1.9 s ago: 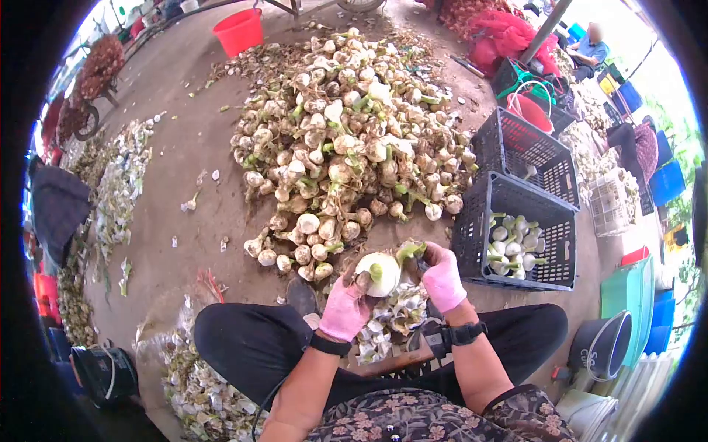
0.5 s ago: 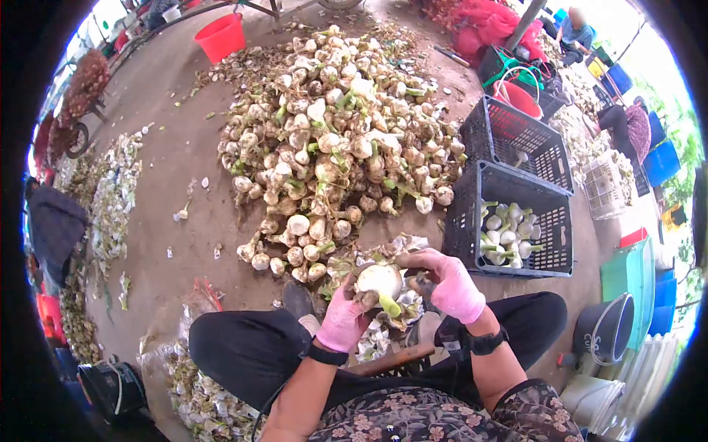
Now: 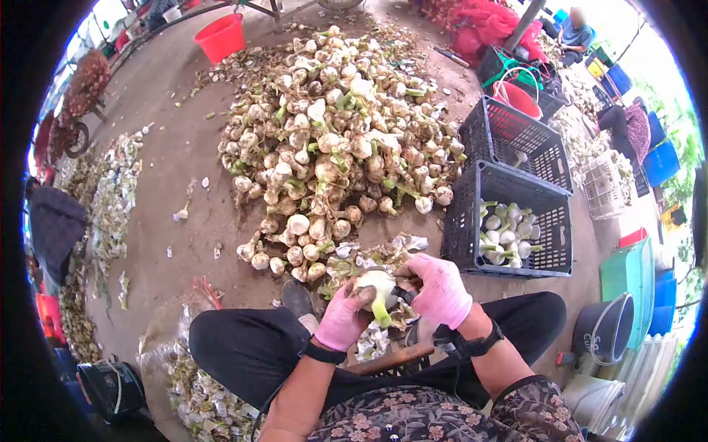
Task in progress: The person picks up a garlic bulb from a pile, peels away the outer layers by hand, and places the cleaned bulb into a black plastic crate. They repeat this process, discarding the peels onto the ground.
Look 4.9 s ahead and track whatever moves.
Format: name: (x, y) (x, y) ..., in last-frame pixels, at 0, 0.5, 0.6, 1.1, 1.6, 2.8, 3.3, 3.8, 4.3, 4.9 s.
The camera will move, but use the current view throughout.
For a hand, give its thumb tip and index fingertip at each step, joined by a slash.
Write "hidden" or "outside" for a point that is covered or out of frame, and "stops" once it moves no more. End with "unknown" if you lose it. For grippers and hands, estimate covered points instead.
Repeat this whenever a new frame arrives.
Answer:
garlic bulb with green stem: (376, 290) (386, 292) (382, 286) (511, 226) hidden hidden hidden hidden hidden hidden
garlic bulb with green stem: (354, 214) (354, 214) (354, 214) (354, 214) (349, 205) (361, 273) (364, 279) (354, 278) (378, 285) (396, 302)
left hand: (372, 291)/(379, 269) (384, 301)/(383, 271) (393, 294)/(378, 267) (394, 300)/(385, 272) (375, 273)/(368, 260) (356, 298)/(348, 255) (338, 273)/(368, 269) (373, 291)/(356, 264) (391, 305)/(378, 266) (393, 309)/(388, 268)
right hand: (407, 287)/(400, 275) (418, 279)/(405, 254) (405, 301)/(396, 261) (444, 241)/(443, 226) (351, 220)/(342, 209) (375, 268)/(376, 249) (397, 270)/(392, 251) (398, 280)/(389, 261) (420, 261)/(416, 233) (402, 257)/(396, 243)

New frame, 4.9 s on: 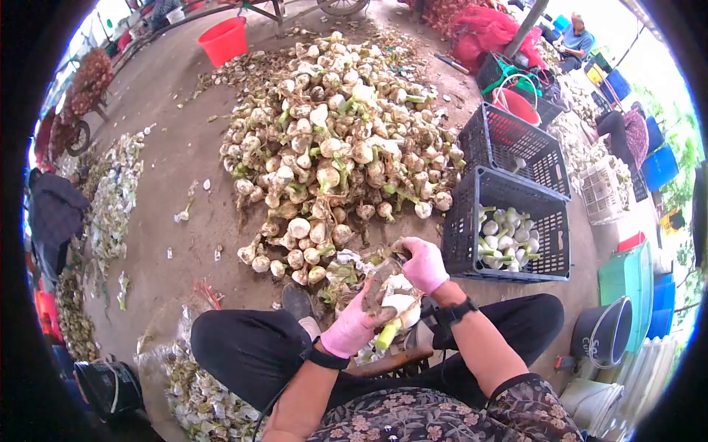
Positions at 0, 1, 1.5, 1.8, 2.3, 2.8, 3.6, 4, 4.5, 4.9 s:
garlic bulb with green stem: (396, 304) (367, 278) (385, 267) (490, 215) hidden hidden hidden hidden hidden hidden
garlic bulb with long stem: (342, 234) (342, 234) (342, 234) (342, 234) (339, 230) (357, 268) (364, 279) (366, 277) (354, 272) (349, 275)
left hand: (393, 310)/(388, 270) (367, 280)/(355, 260) (366, 291)/(369, 273) (379, 306)/(381, 289) (370, 291)/(361, 270) (358, 274)/(340, 260) (367, 295)/(352, 263) (374, 296)/(358, 260) (339, 273)/(336, 258) (342, 276)/(340, 265)
right hand: (402, 260)/(396, 247) (423, 319)/(411, 278) (398, 280)/(401, 256) (507, 233)/(498, 222) (344, 236)/(338, 222) (360, 273)/(358, 247) (367, 275)/(367, 246) (387, 279)/(377, 245) (401, 283)/(383, 269) (395, 292)/(376, 275)

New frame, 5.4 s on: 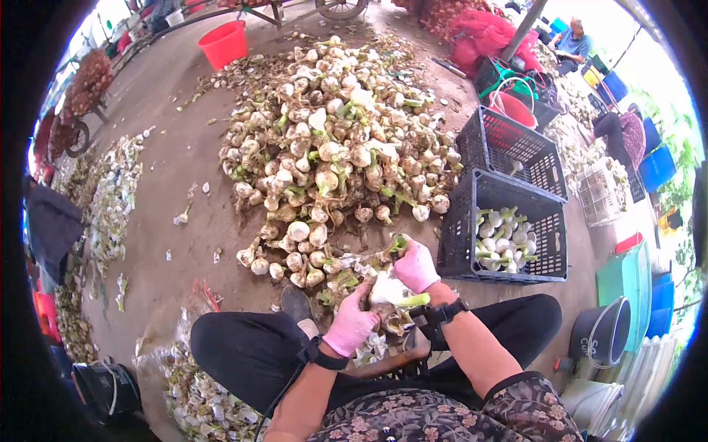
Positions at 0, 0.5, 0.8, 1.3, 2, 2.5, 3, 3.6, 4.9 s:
garlic bulb with long stem: (386, 292) (389, 287) (382, 289) (380, 294) (386, 295) (373, 287) (497, 223) hidden hidden
garlic bulb with green stem: (332, 265) (332, 265) (332, 265) (332, 265) (332, 265) (332, 265) (332, 265) (333, 263) (361, 279)
left hand: (389, 313)/(382, 279) (390, 305)/(382, 272) (382, 303)/(371, 278) (371, 293)/(375, 279) (391, 305)/(381, 281) (376, 291)/(368, 278) (394, 303)/(387, 285) (366, 281)/(358, 267) (366, 292)/(355, 261)
right hand: (399, 257)/(394, 243) (407, 279)/(393, 257) (401, 285)/(390, 272) (399, 291)/(394, 276) (404, 283)/(395, 266) (406, 296)/(390, 268) (479, 241)/(476, 232) (338, 269)/(335, 260) (373, 275)/(371, 251)

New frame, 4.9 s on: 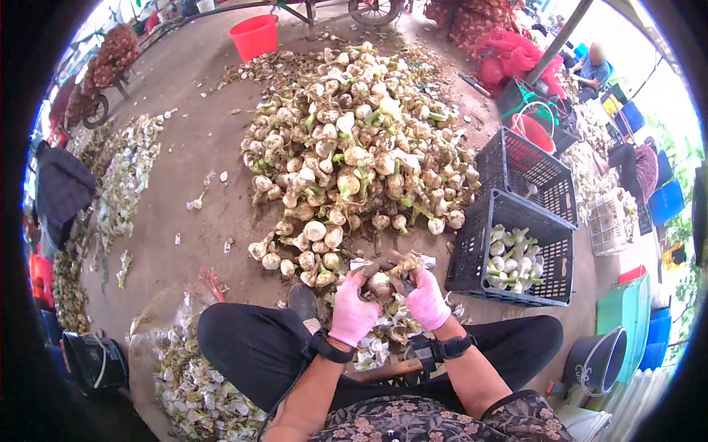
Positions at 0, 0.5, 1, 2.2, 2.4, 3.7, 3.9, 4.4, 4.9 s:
garlic bulb with green stem: (379, 284) (381, 284) (371, 294) (406, 284) (412, 283) hidden hidden hidden hidden
garlic bulb with thick green stem: (314, 231) (314, 231) (314, 231) (314, 231) (314, 231) (314, 231) (317, 229) (362, 275) (377, 287)
left hand: (382, 297)/(375, 266) (370, 278)/(372, 265) (354, 266)/(377, 271) (396, 308)/(396, 276) (386, 301)/(388, 282) (382, 323)/(384, 313) (377, 318)/(378, 313) (373, 284)/(357, 265) (388, 298)/(370, 263)
right hand: (391, 282)/(391, 258) (404, 290)/(396, 266) (400, 293)/(396, 275) (423, 305)/(418, 266) (418, 291)/(416, 274) (317, 235)/(307, 221) (325, 242)/(311, 232) (375, 283)/(369, 256) (378, 276)/(382, 252)

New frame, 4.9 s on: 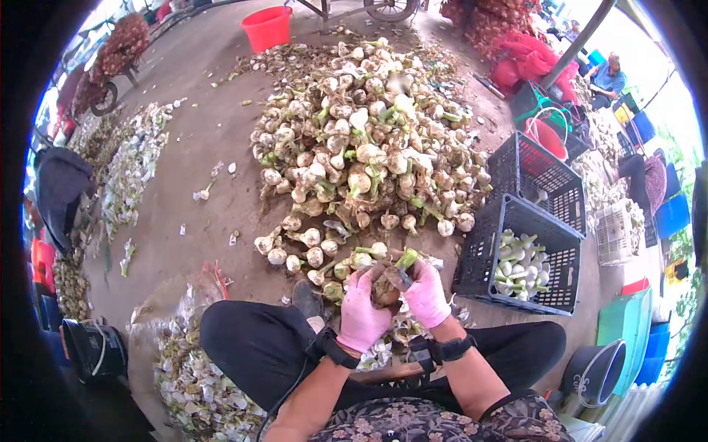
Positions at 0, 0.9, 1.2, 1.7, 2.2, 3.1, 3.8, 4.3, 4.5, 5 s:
garlic bulb with thick green stem: (385, 290) (383, 282) (402, 294) (409, 300) (403, 309) (497, 258) hidden hidden hidden hidden
large garlic bulb with short stem: (361, 261) (361, 261) (361, 261) (361, 261) (361, 261) (361, 261) (352, 246) (399, 269) (396, 276) (380, 283)
left hand: (396, 301)/(380, 266) (388, 287)/(381, 266) (405, 304)/(402, 274) (408, 307)/(406, 283) (406, 308)/(409, 289) (413, 328)/(424, 319) (385, 294)/(378, 274) (388, 298)/(382, 261) (386, 302)/(377, 263) (353, 273)/(363, 267)
right hand: (387, 279)/(392, 254) (414, 285)/(409, 265) (425, 274)/(420, 256) (434, 287)/(427, 266) (428, 298)/(423, 288) (492, 275)/(490, 261) (365, 257)/(362, 249) (399, 260)/(399, 250) (397, 270)/(396, 256) (411, 284)/(410, 265)

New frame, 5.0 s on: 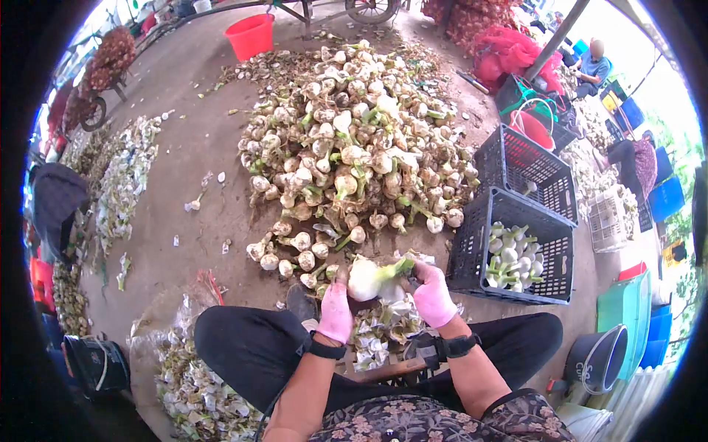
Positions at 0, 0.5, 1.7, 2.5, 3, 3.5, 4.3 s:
large garlic bulb with short stem: (364, 280) (371, 278) (398, 297) (394, 290) (504, 222) hidden hidden
small garlic bulb with stem: (357, 234) (357, 234) (357, 234) (357, 234) (357, 234) (359, 231) (367, 287)
left hand: (342, 273)/(352, 267) (387, 298)/(365, 263) (391, 305)/(392, 283) (391, 290)/(383, 278) (392, 320)/(393, 309) (381, 302)/(379, 286) (376, 297)/(365, 276)
right hand: (399, 281)/(397, 262) (403, 281)/(401, 264) (419, 291)/(414, 280) (403, 312)/(400, 274) (465, 244)/(459, 228) (360, 249)/(358, 237) (374, 274)/(375, 261)

